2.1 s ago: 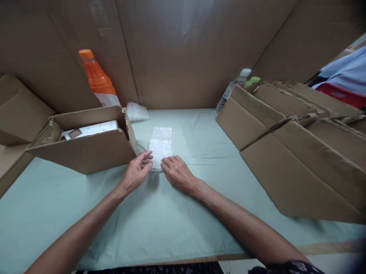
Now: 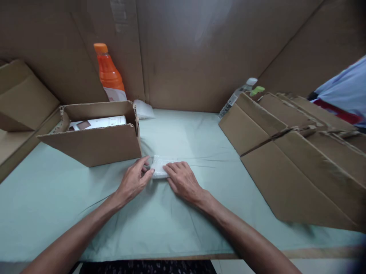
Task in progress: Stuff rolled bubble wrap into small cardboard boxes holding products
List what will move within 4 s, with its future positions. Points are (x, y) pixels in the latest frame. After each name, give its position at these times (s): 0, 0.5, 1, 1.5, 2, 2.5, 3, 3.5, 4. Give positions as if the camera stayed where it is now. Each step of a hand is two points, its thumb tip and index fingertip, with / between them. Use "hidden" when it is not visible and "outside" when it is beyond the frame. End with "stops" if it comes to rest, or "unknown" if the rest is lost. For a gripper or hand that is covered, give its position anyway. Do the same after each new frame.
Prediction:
bubble wrap strip: (160, 168) (157, 172) (167, 183) (172, 182) (150, 113) (147, 121) (148, 125) (260, 131) (260, 131)
small cardboard box with white product: (95, 136) (95, 136) (95, 136) (95, 136) (95, 136) (95, 136) (95, 136) (95, 136) (102, 133)
left hand: (152, 169)/(151, 159) (160, 180)/(162, 170) (158, 188)/(163, 180) (137, 179)/(142, 168) (94, 130)/(98, 124) (93, 135)/(97, 128) (95, 135)/(98, 128) (88, 138)/(85, 125) unknown
right hand: (170, 176)/(164, 170) (163, 177)/(158, 172) (162, 188)/(158, 165) (170, 175)/(166, 168) (127, 95)/(131, 93) (127, 110)/(130, 112) (132, 118)/(132, 120) (129, 113)/(128, 113) (133, 146)/(135, 130)

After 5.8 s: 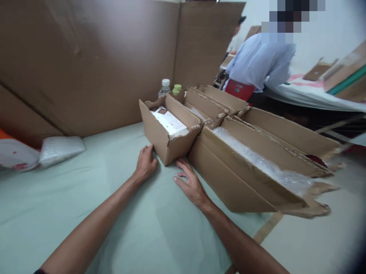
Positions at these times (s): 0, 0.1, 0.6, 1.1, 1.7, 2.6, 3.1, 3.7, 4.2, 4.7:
bubble wrap strip: hidden hidden hidden (31, 149) (49, 144) outside (4, 205) (5, 206) (29, 188) (80, 178)
right hand: (175, 176)/(174, 160) (175, 175)/(174, 160) (170, 176)/(169, 174) (108, 182)/(106, 179) (76, 144)/(74, 145) (59, 184)/(60, 184) (56, 184)/(59, 184) (58, 184)/(57, 187) (66, 172)/(69, 174) (107, 166)/(109, 164)

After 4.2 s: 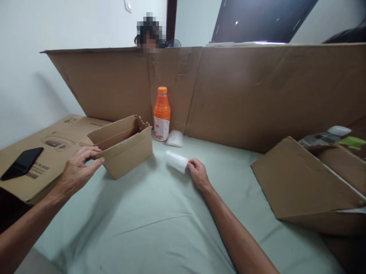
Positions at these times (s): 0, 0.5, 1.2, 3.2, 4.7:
bubble wrap strip: (177, 161) (206, 176) (212, 186) (280, 225) (223, 221)
small cardboard box with red snack packets: (123, 146) (130, 147) (159, 173) stops
left hand: (103, 156)/(100, 161) (112, 160)/(107, 164) (123, 178)/(119, 183) (154, 223)/(158, 206) (205, 247)/(207, 217)
right hand: (188, 162)/(185, 164) (217, 178)/(214, 176) (221, 183)/(217, 176) (287, 203)/(266, 197) (227, 181)/(225, 173)

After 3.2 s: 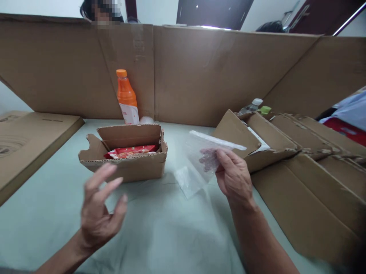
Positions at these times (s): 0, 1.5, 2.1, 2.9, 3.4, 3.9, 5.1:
bubble wrap strip: (203, 160) (184, 181) (186, 184) (184, 184) (183, 184) (182, 183) (183, 191)
left hand: (125, 192)/(120, 173) (174, 202)/(176, 181) (176, 209)/(183, 201) (175, 207)/(182, 203) (175, 203)/(181, 202) stops
right hand: (216, 150)/(206, 150) (191, 152)/(190, 146) (194, 149)/(189, 146) (187, 154)/(183, 149) (184, 157)/(181, 154) (184, 158)/(179, 156) (180, 165)/(176, 162)

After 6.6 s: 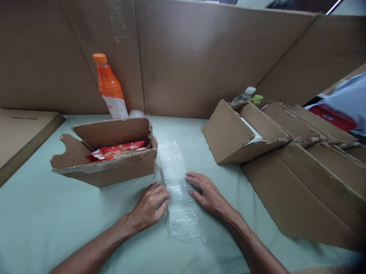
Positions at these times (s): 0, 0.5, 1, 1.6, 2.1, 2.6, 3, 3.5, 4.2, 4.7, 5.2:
bubble wrap strip: (179, 190) (180, 192) (177, 186) (178, 175) (176, 180) (175, 177) (174, 178) (169, 180) (167, 191) (166, 202) (165, 192)
left hand: (166, 198)/(173, 199) (167, 203)/(174, 202) (167, 203)/(173, 204) (162, 204)/(174, 189) (167, 195)/(172, 195) (165, 205)/(172, 200) (164, 194)/(166, 182) (160, 201)/(167, 193) (158, 202)/(162, 196) (157, 212)/(163, 201) (151, 200)/(147, 182)
right hand: (191, 189)/(184, 178) (206, 218)/(190, 205) (190, 204)/(182, 200) (193, 191)/(189, 191) (189, 213)/(184, 186) (188, 198)/(185, 202) (191, 205)/(186, 193) (185, 201)/(180, 193) (179, 209)/(173, 199) (179, 212)/(173, 200) (175, 201)/(170, 193)

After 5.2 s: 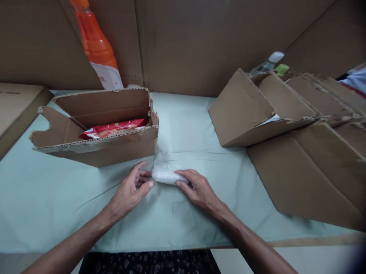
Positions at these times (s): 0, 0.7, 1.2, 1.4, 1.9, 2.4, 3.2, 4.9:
bubble wrap strip: (168, 173) (159, 182) (171, 128) (126, 104) (118, 108) (113, 135) (110, 134) (110, 134)
small cardboard box with red snack packets: (102, 129) (102, 129) (102, 129) (102, 129) (102, 129) (102, 129) (102, 129) (171, 161)
left hand: (152, 181)/(149, 163) (149, 187)/(153, 167) (76, 152)/(69, 137) (76, 157)/(80, 148) (76, 161)/(80, 154) (77, 162)/(81, 155) (60, 162)/(0, 142) (154, 177)/(142, 173)
right hand: (177, 181)/(172, 174) (167, 185)/(166, 182) (183, 138)/(183, 132) (149, 111)/(147, 103) (133, 106)/(134, 107) (132, 129)/(133, 133) (141, 113)/(137, 114) (217, 218)/(228, 165)

